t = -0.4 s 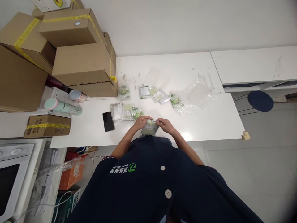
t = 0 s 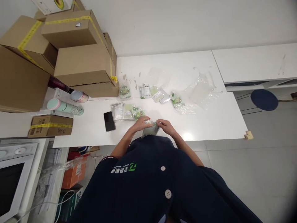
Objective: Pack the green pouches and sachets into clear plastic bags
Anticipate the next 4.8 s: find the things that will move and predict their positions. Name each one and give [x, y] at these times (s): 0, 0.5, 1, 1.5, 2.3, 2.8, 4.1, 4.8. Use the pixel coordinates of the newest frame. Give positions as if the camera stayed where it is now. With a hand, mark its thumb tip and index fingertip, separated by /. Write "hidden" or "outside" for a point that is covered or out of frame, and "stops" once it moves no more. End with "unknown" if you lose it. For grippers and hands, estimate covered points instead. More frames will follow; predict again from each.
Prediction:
green pouch wrapped in clear plastic: [150, 129] [143, 130] [128, 129] stops
green and white pouch: [145, 92] [145, 92] [145, 92] [145, 92] [143, 93] [136, 103] [162, 120] [159, 121]
clear plastic bag: [186, 105] [186, 105] [186, 105] [187, 103] [198, 89] [188, 77] [158, 114] [158, 112]
left hand: [153, 125]/[151, 123] [149, 124]/[147, 124] [137, 130]/[138, 131] [145, 119]/[144, 119] [143, 94]/[140, 95] [132, 106]/[129, 107] [148, 127]/[150, 124] [151, 128]/[151, 129]
right hand: [157, 123]/[156, 125] [148, 129]/[150, 131] [157, 128]/[155, 128] [174, 109]/[177, 107] [196, 96]/[194, 97] [209, 71]/[205, 68] [164, 121]/[165, 122] [160, 123]/[161, 123]

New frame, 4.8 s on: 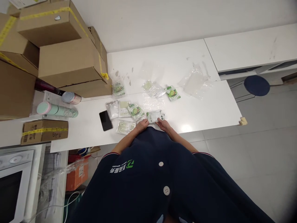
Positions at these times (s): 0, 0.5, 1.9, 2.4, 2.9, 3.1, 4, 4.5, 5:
green and white pouch: [156, 116] [158, 116] [156, 119] [157, 119] [155, 110] [154, 110] [157, 115] [158, 117] [151, 117]
clear plastic bag: [154, 107] [154, 106] [154, 112] [156, 111] [155, 107] [154, 107] [155, 113] [153, 115] [150, 113]
left hand: [148, 123]/[148, 125] [148, 123]/[148, 125] [148, 126]/[152, 121] [149, 121]/[153, 117] [146, 105]/[144, 101] [147, 106]/[145, 106] [151, 108]/[152, 105] [148, 114]/[146, 111] [144, 108]/[142, 108]
right hand: [156, 118]/[158, 118] [158, 118]/[160, 120] [160, 115]/[161, 113] [163, 122]/[159, 116] [160, 111]/[163, 111] [161, 111]/[163, 104] [158, 117]/[157, 114] [160, 119]/[160, 117] [154, 119]/[153, 116]

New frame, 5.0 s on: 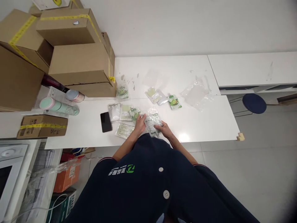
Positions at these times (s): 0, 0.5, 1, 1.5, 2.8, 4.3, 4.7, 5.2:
green and white pouch: [153, 124] [151, 125] [150, 122] [134, 97] stops
clear plastic bag: [152, 120] [150, 123] [150, 121] [134, 97] stops
green avocado-print pouch: [174, 102] [174, 102] [174, 102] [174, 102] [174, 102] [174, 101] [183, 101] [157, 121]
clear plastic bag: [196, 95] [196, 95] [196, 95] [196, 95] [160, 111] [158, 114] stops
left hand: [147, 114]/[145, 114] [146, 114]/[149, 114] [149, 121]/[149, 120] [134, 100]/[131, 98] [152, 109]/[151, 115] [144, 122]/[145, 117] [148, 122]/[149, 117] [146, 115]/[146, 114]
right hand: [155, 126]/[154, 123] [154, 127]/[153, 125] [152, 123]/[148, 120] [166, 118]/[164, 115] [168, 114]/[170, 119] [174, 108]/[176, 103] [187, 106]/[185, 107] [162, 119]/[163, 120]

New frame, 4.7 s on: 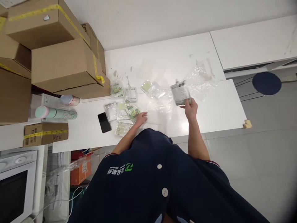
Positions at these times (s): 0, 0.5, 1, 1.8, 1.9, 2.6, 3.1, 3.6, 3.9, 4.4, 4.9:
green avocado-print pouch: [181, 93] [155, 117] [155, 116] [153, 119] [154, 117] [158, 116] [159, 116] [160, 117] [160, 120] [157, 122] [156, 122]
clear plastic bag: [158, 110] [157, 110] [158, 107] [161, 109] [160, 109] [164, 110] [160, 112] [162, 114] [162, 117] [159, 116] [157, 118]
left hand: [147, 118]/[147, 113] [143, 112]/[144, 110] [148, 119]/[147, 112] [150, 123]/[151, 117] [151, 118]/[151, 116] [154, 114]/[154, 109] [154, 114]/[154, 111] [160, 114]/[163, 107] [158, 117]/[157, 114] [158, 113]/[155, 112] [154, 117]/[155, 106]
right hand: [185, 99]/[183, 99] [160, 115]/[161, 115] [161, 112]/[162, 110] [158, 121]/[156, 119] [158, 119]/[157, 118] [161, 120]/[158, 114] [163, 117]/[163, 116] [164, 113]/[163, 111] [167, 114]/[168, 110] [164, 113]/[167, 117] [163, 117]/[162, 115]

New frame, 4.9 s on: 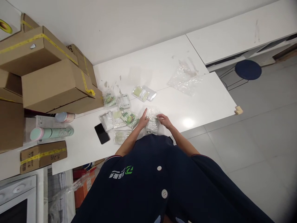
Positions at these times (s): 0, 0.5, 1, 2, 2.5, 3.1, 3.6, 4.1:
green avocado-print pouch: [152, 125] [151, 127] [146, 121] [138, 115] stops
clear plastic bag: [152, 120] [151, 125] [146, 120] [138, 114] stops
clear plastic bag: [185, 79] [185, 79] [185, 79] [185, 80] [174, 96] [162, 110] [167, 99] [168, 102]
left hand: [149, 120]/[148, 109] [150, 123]/[150, 119] [143, 116]/[142, 115] [138, 115]/[140, 111] [150, 102]/[153, 104] [153, 113]/[149, 117] [157, 93]/[153, 101] [159, 95]/[158, 92]
right hand: [158, 118]/[157, 116] [156, 122]/[155, 120] [150, 113]/[150, 112] [182, 93]/[183, 90] [178, 101]/[178, 102] [176, 110]/[175, 117] [167, 119]/[179, 104] [173, 109]/[172, 111]

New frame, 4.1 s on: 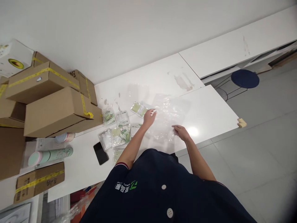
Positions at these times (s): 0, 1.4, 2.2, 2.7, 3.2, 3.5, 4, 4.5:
clear plastic bag: [166, 119] [162, 125] [164, 124] [164, 123] [164, 123] [162, 124] [164, 123] [158, 124]
silver sachet with pale green label: [139, 109] [165, 123] [158, 128] [159, 129] [158, 133] [160, 130] [156, 129] [158, 125]
left hand: [156, 113]/[156, 110] [150, 132]/[150, 130] [152, 136]/[149, 133] [150, 140]/[152, 134] [151, 134]/[154, 133] [152, 127]/[150, 130] [153, 126]/[150, 123] [154, 127]/[154, 127]
right hand: [173, 126]/[172, 127] [166, 130]/[169, 130] [162, 136]/[165, 131] [162, 136]/[158, 134] [165, 137]/[163, 134] [164, 127]/[166, 127] [163, 135]/[159, 128] [163, 127]/[163, 126]

